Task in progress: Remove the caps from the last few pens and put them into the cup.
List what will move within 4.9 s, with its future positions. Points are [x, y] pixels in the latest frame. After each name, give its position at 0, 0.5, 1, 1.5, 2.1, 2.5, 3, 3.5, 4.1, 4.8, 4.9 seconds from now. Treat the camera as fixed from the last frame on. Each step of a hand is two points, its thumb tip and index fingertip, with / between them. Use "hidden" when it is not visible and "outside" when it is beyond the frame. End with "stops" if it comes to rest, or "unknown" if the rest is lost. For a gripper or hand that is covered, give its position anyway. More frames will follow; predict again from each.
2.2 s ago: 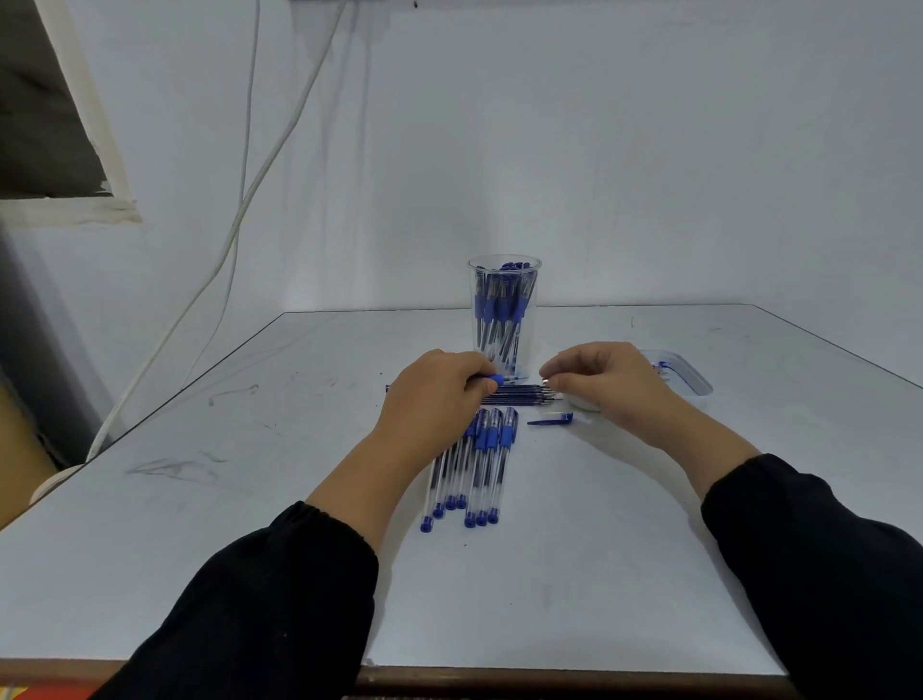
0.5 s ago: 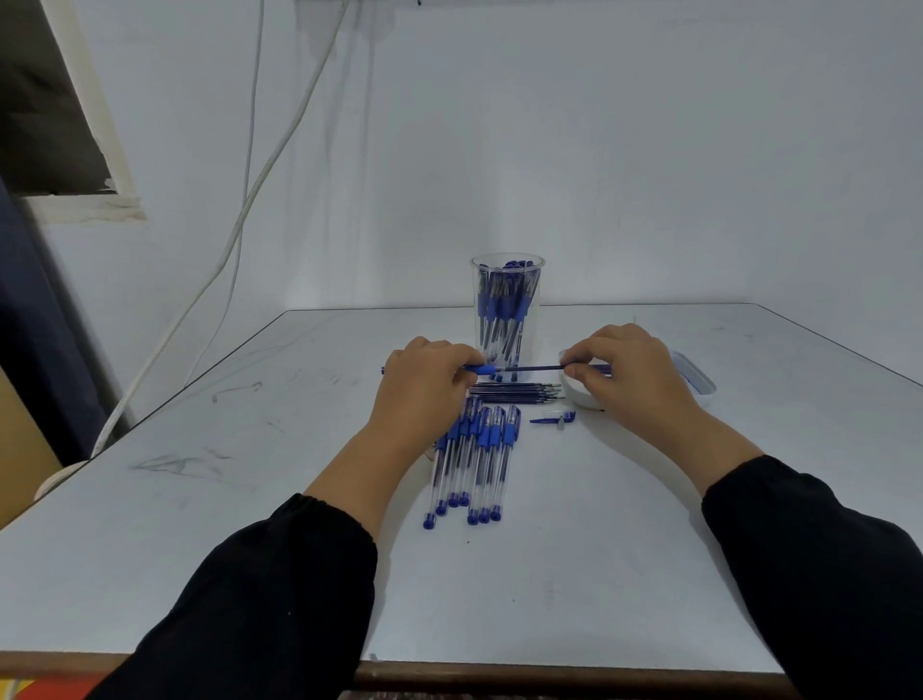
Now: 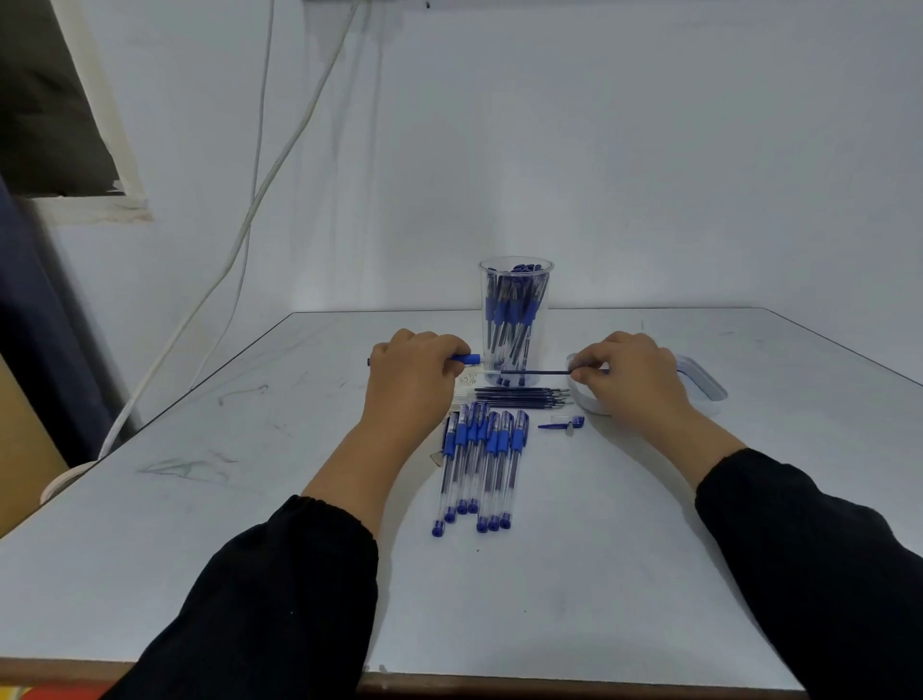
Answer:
clear pen with blue grip: [466, 359] [477, 361] [481, 361] [511, 379] [515, 378] [494, 364] [496, 366] [504, 372] [500, 369] [510, 374] [508, 373]
thin blue ink refill: [545, 372] [524, 386] [523, 389] hidden hidden hidden hidden hidden hidden hidden hidden
thin blue ink refill: hidden hidden hidden [619, 382] [624, 371] [567, 361] [559, 358] [531, 371] [545, 364] [534, 373] hidden
left hand: [452, 348]/[464, 342] [460, 351]/[476, 344] [466, 352]/[480, 345] [501, 371]/[512, 359] [501, 371]/[511, 355] [481, 353]/[489, 341] [484, 356]/[492, 342] [492, 362]/[499, 346] [486, 360]/[496, 346] [496, 365]/[506, 349] [493, 363]/[503, 347]
right hand: [579, 361]/[568, 364] [547, 374]/[541, 372] [564, 356]/[555, 360] [637, 377]/[624, 379] [632, 358]/[623, 367] [577, 354]/[567, 361] [570, 349]/[559, 356] [537, 362]/[529, 367] [580, 360]/[576, 367] [550, 356]/[544, 383] [558, 390]/[557, 398]

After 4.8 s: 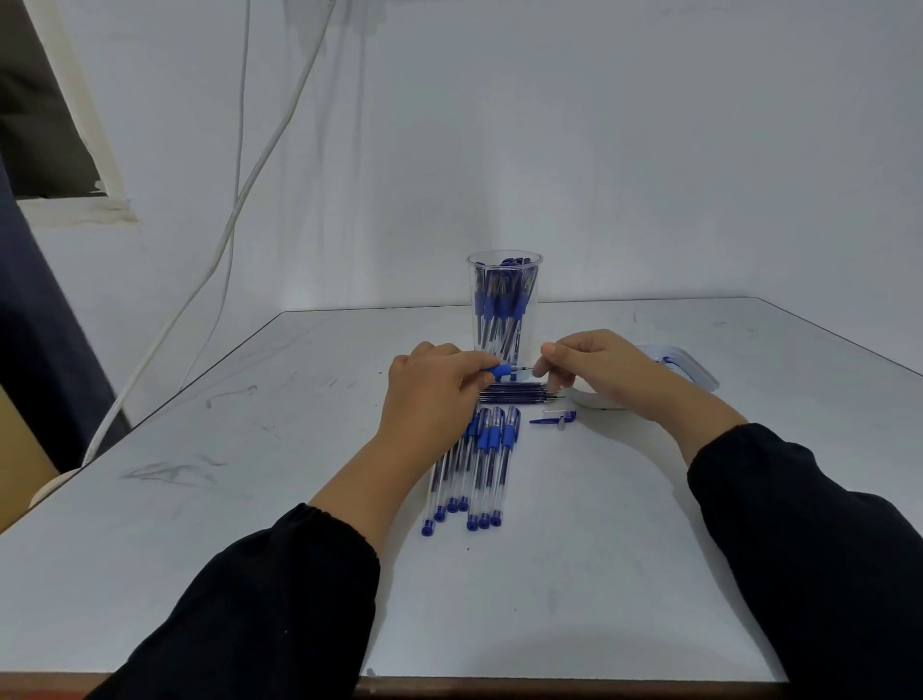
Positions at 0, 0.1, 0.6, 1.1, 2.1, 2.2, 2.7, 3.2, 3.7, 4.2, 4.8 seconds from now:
pen cap with blue clip: [555, 419] [555, 419] [555, 419] [555, 419] [555, 419] [555, 419] [555, 419] [555, 419] [555, 419] [551, 421] [530, 381]
small silver pen tip: [561, 424] [561, 424] [548, 393] [529, 369] [527, 366] [528, 365] [528, 366] [528, 364] [523, 368] hidden hidden
right hand: [539, 350]/[534, 377] [549, 385]/[548, 392] [544, 390]/[544, 386] [533, 375]/[534, 363] [522, 349]/[524, 383] [524, 345]/[518, 373] [520, 351]/[517, 375] [524, 345]/[525, 385] [524, 362]/[522, 370] [552, 420]/[550, 409] [539, 384]/[539, 374]

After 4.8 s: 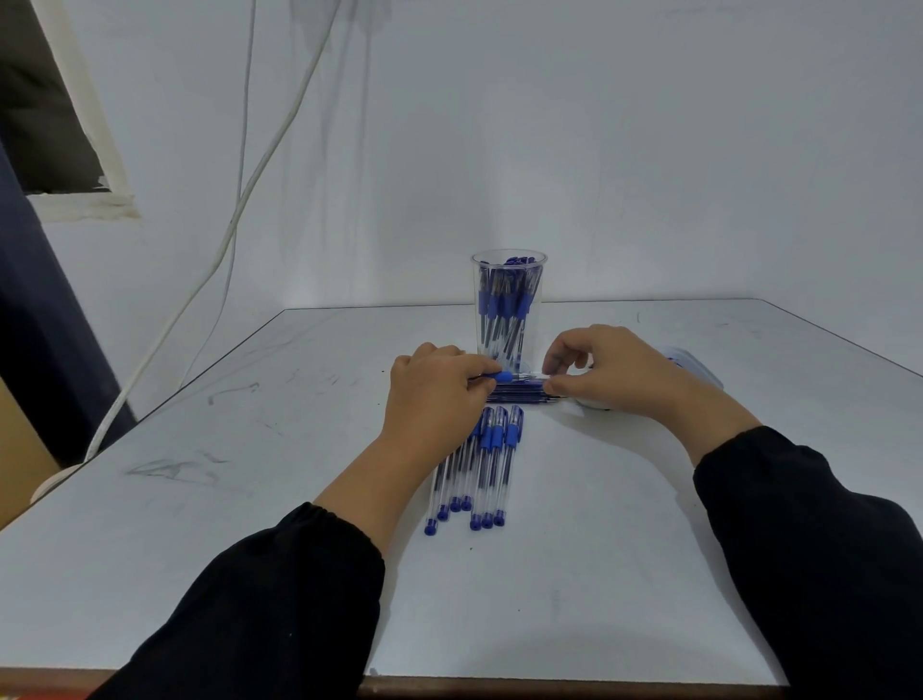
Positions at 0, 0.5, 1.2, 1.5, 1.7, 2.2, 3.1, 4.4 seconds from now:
clear pen with blue grip: [502, 377] [507, 378] [506, 380] [506, 380] [506, 379] [505, 378] [564, 262] [522, 301]
left hand: [490, 364]/[502, 351] [496, 372]/[507, 359] [524, 371]/[528, 359] [525, 371]/[527, 364] [523, 370]/[527, 364] [522, 368]/[524, 362] [471, 313]/[466, 290] [508, 312]/[478, 290]
right hand: [542, 384]/[543, 374] [534, 383]/[534, 375] [531, 390]/[531, 377] [532, 390]/[533, 377] [532, 389]/[533, 376] [529, 385]/[532, 374] [622, 246]/[627, 232] [537, 243]/[531, 252]

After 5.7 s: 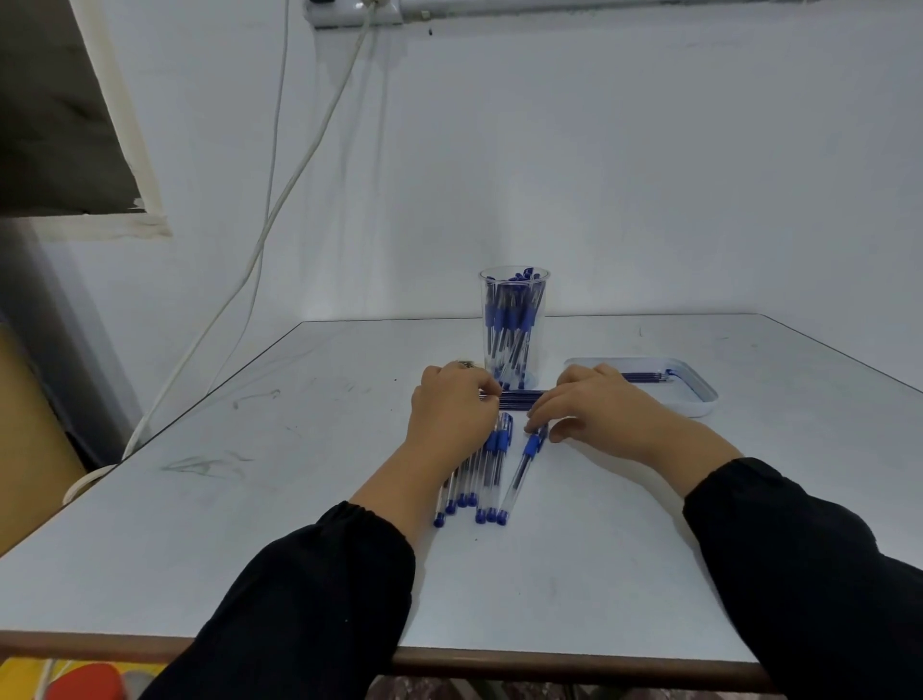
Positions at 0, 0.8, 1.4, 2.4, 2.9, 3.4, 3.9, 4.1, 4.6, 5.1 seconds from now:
clear pen with blue grip: [524, 465] [545, 419] [521, 407] [497, 385] [520, 396] [521, 391] [521, 390] [519, 387] [519, 388] [506, 384]
pen cap with blue clip: hidden hidden [537, 405] [549, 426] stops
left hand: [488, 388]/[499, 382] [548, 421]/[535, 422] [535, 397]/[540, 397] [497, 375]/[509, 359] [519, 388]/[529, 381] [514, 377]/[519, 381] [516, 379]/[521, 375] [515, 377]/[520, 373] [513, 378]/[518, 371] [499, 373]/[505, 368]
right hand: [542, 431]/[517, 421] [570, 410]/[562, 408] [538, 416]/[534, 407] [550, 416]/[546, 407] [531, 380]/[537, 413] [535, 378]/[532, 402] [532, 388]/[532, 388] [537, 370]/[532, 390] [539, 376]/[534, 396] [551, 392]/[542, 389]

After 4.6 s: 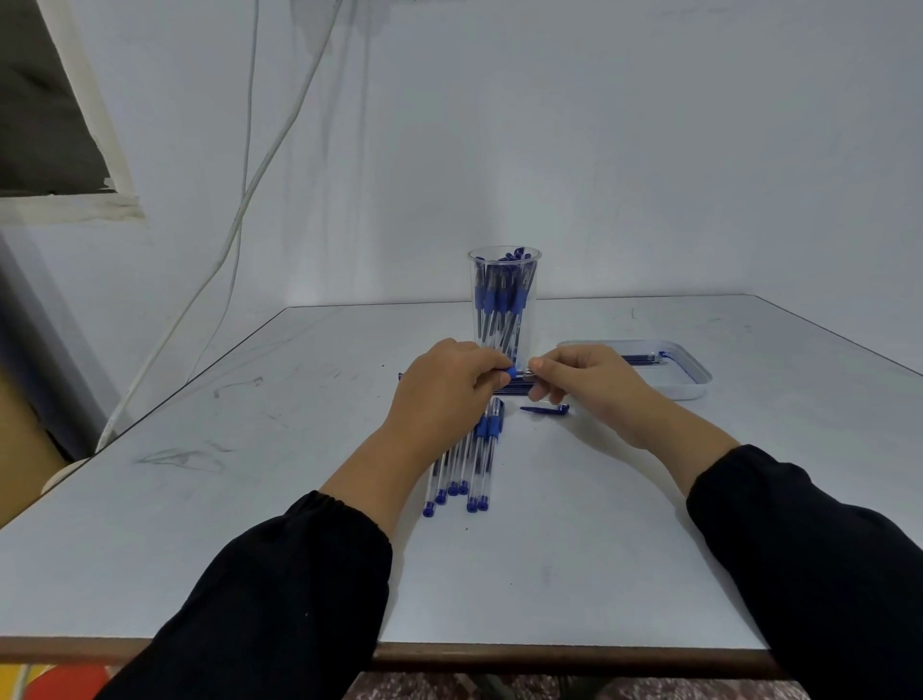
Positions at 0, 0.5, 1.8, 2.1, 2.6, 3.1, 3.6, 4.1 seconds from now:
clear pen with blue grip: [511, 372] [497, 368] [485, 365] [452, 350] [459, 351] [463, 353] [496, 365] [497, 367]
small silver pen tip: [529, 372] [543, 379] [549, 417] stops
thin blue ink refill: hidden hidden [524, 365] [547, 356] [516, 374] [514, 377] hidden hidden
left hand: [504, 362]/[509, 355] [490, 357]/[495, 352] [470, 356]/[486, 345] [440, 342]/[453, 335] [445, 340]/[458, 334] [449, 344]/[464, 338] [483, 356]/[498, 347] [487, 357]/[500, 347]
right hand: [530, 360]/[526, 380] [543, 376]/[534, 373] [554, 355]/[541, 358] [583, 348]/[572, 355] [541, 356]/[533, 356] [538, 359]/[531, 357] [619, 355]/[603, 360] [615, 375]/[606, 373]

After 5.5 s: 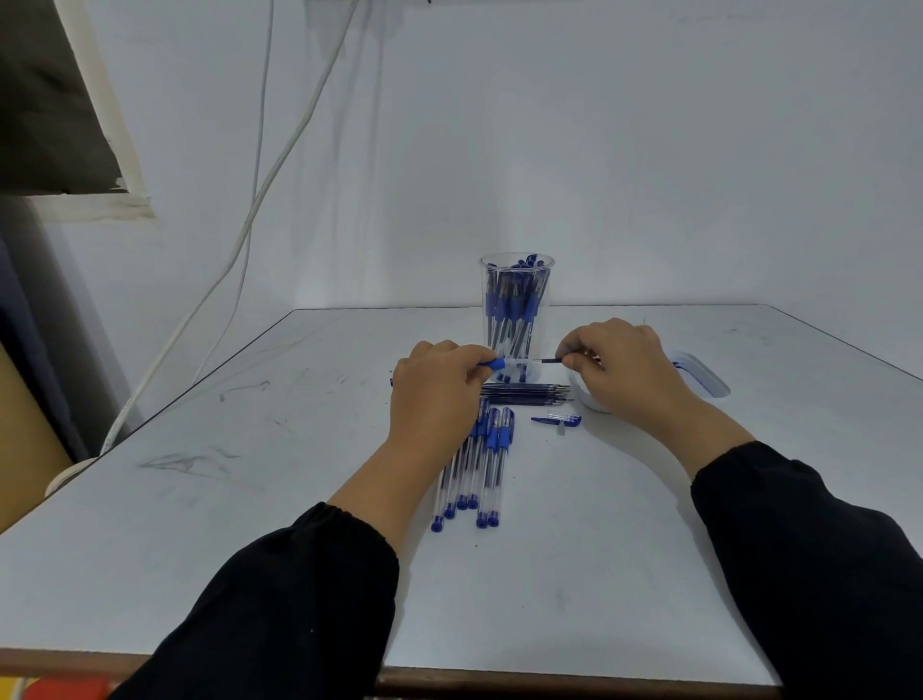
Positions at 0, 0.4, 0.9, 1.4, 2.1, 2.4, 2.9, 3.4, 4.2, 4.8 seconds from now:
clear pen with blue grip: [493, 364] [503, 370] [480, 361] [485, 363] [504, 370] [503, 369] [503, 367] [502, 366] [512, 368] [513, 367]
small silver pen tip: [561, 429] [561, 429] [561, 429] [561, 429] [561, 429] [562, 428] [542, 370] stops
thin blue ink refill: [555, 361] [534, 367] [540, 359] [534, 361] [529, 368] hidden hidden hidden hidden hidden
left hand: [480, 357]/[490, 344] [490, 360]/[502, 348] [465, 352]/[480, 342] [471, 352]/[487, 343] [491, 360]/[505, 347] [488, 358]/[500, 346] [487, 358]/[499, 343] [488, 358]/[500, 344] [496, 361]/[509, 346] [500, 359]/[512, 345]
right hand: [571, 345]/[556, 353] [548, 354]/[533, 358] [587, 363]/[584, 358] [567, 358]/[564, 366] [545, 368]/[542, 383] [553, 429]/[547, 421] [544, 374]/[547, 365] [544, 369]/[547, 359] [533, 349]/[528, 378] [527, 375]/[525, 364]

